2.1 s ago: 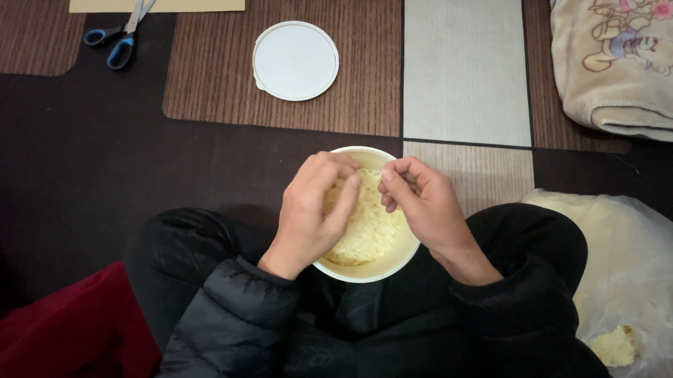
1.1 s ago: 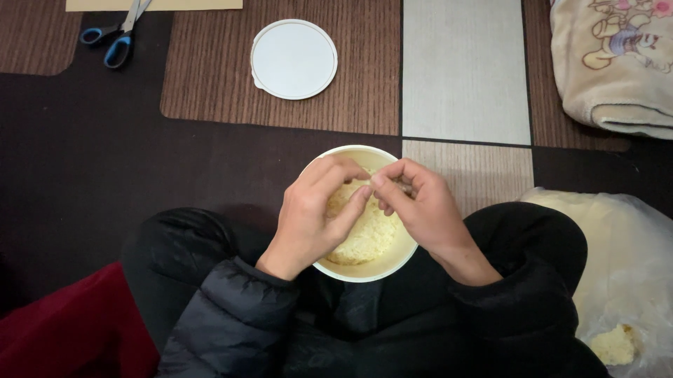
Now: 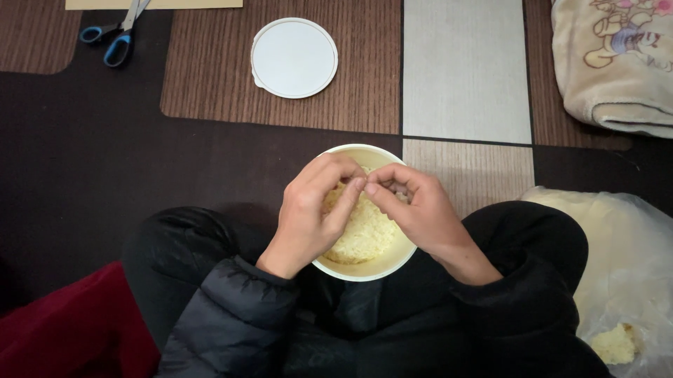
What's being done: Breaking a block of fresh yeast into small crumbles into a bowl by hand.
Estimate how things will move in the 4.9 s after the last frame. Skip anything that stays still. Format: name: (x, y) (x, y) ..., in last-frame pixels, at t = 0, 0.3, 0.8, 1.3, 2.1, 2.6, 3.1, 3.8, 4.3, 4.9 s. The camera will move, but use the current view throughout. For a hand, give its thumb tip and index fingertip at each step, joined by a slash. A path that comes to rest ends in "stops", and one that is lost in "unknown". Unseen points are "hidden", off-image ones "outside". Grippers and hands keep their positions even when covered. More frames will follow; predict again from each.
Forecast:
small pale yeast piece: (366, 180) (368, 180) (367, 182) (369, 186) (369, 173) (366, 182) (367, 184) (388, 190) (402, 194) hidden
left hand: (360, 180)/(362, 183) (363, 183)/(363, 182) (359, 184)/(362, 187) (361, 191)/(357, 190) (361, 180)/(361, 176) (358, 183)/(358, 185) (357, 186)/(356, 189) (339, 170)/(339, 178) (357, 184)/(354, 188) (341, 174)/(338, 182)
right hand: (369, 189)/(365, 185) (370, 187)/(368, 181) (369, 186)/(369, 180) (378, 179)/(374, 181) (375, 179)/(371, 185) (370, 183)/(367, 180) (372, 182)/(370, 187) (396, 166)/(391, 175) (364, 188)/(362, 179) (391, 167)/(387, 175)

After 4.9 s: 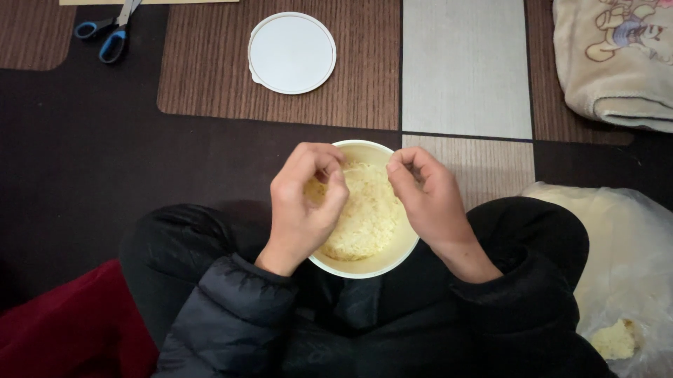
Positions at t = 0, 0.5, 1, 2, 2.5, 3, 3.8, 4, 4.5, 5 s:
small pale yeast piece: hidden hidden (388, 196) (387, 200) (365, 176) (370, 177) (366, 180) (366, 181) stops
left hand: (341, 172)/(338, 180) (349, 172)/(345, 179) (369, 190)/(376, 172) (362, 182)/(367, 174) (360, 179)/(363, 175) (364, 183)/(365, 182) (358, 182)/(362, 181) (359, 184)/(361, 184) (355, 183)/(356, 183) (363, 185)/(361, 188)
right hand: (391, 164)/(387, 173) (388, 167)/(381, 167) (397, 161)/(374, 138) (375, 177)/(359, 175) (369, 185)/(366, 179) (378, 170)/(368, 173) (372, 177)/(366, 186) (372, 179)/(364, 187) (369, 180)/(368, 181) (372, 185)/(369, 183)

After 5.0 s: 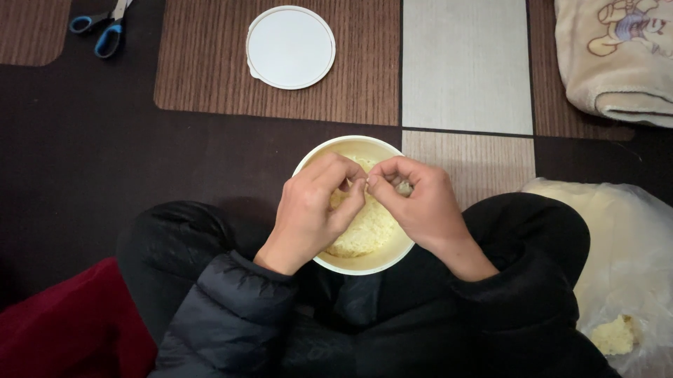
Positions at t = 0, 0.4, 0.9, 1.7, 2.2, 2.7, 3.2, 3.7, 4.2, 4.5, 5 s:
small pale yeast piece: (368, 182) (369, 175) (385, 157) (400, 189) (400, 190) (406, 185) (411, 183) (383, 184) (371, 169) (379, 167) (371, 170)
left hand: (363, 182)/(361, 185) (351, 177)/(353, 178) (345, 172)/(349, 178) (358, 184)/(355, 186) (361, 185)/(359, 186) (352, 177)/(353, 180) (343, 166)/(344, 173) (367, 185)/(365, 169) (358, 172)/(362, 170) (355, 167)/(354, 172) (347, 169)/(352, 167)
right hand: (372, 182)/(369, 180) (379, 173)/(375, 178) (393, 160)/(386, 161) (370, 180)/(367, 183) (369, 185)/(370, 186) (379, 179)/(377, 182) (383, 166)/(379, 174) (409, 144)/(379, 136) (379, 172)/(373, 150) (389, 165)/(381, 150) (384, 170)/(375, 155)

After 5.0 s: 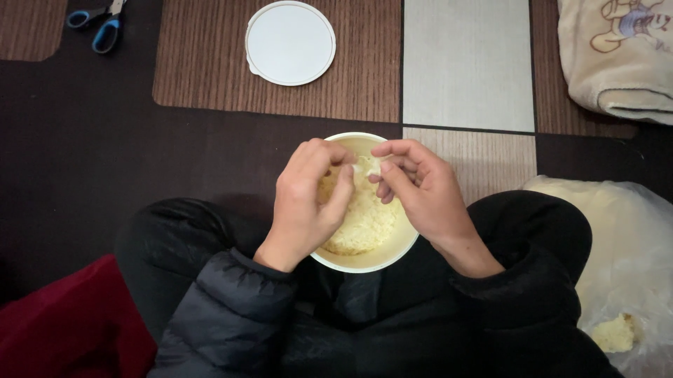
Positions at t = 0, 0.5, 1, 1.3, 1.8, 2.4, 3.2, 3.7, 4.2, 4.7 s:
left hand: (347, 165)/(352, 163) (351, 163)/(351, 168) (352, 167)/(354, 173) (354, 170)/(354, 177) (353, 170)/(351, 178) (368, 181)/(360, 172) (353, 168)/(355, 172) (349, 162)/(352, 164) (357, 168)/(356, 171) (347, 160)/(350, 163)
right hand: (384, 166)/(375, 151) (383, 166)/(377, 148) (384, 163)/(379, 150) (368, 174)/(365, 166) (367, 177)/(367, 157) (380, 161)/(374, 149) (369, 172)/(367, 166) (381, 163)/(376, 170) (366, 177)/(364, 160) (374, 167)/(368, 172)

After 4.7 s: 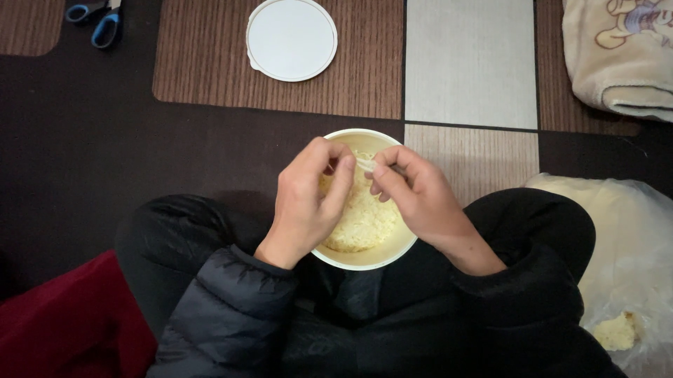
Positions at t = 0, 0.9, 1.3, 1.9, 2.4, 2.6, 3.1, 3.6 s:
left hand: (348, 160)/(351, 163) (346, 166)/(343, 174) (353, 176)/(350, 174) (348, 196)/(348, 200) (367, 188)/(387, 179) (358, 211)/(364, 212) (351, 201)/(364, 186) (384, 187)/(370, 155)
right hand: (376, 168)/(369, 172) (427, 127)/(401, 174) (430, 126)/(415, 123) (468, 122)/(424, 123) (476, 120)/(423, 121) (476, 119)/(421, 117) (486, 121)/(400, 112) (444, 157)/(398, 140)

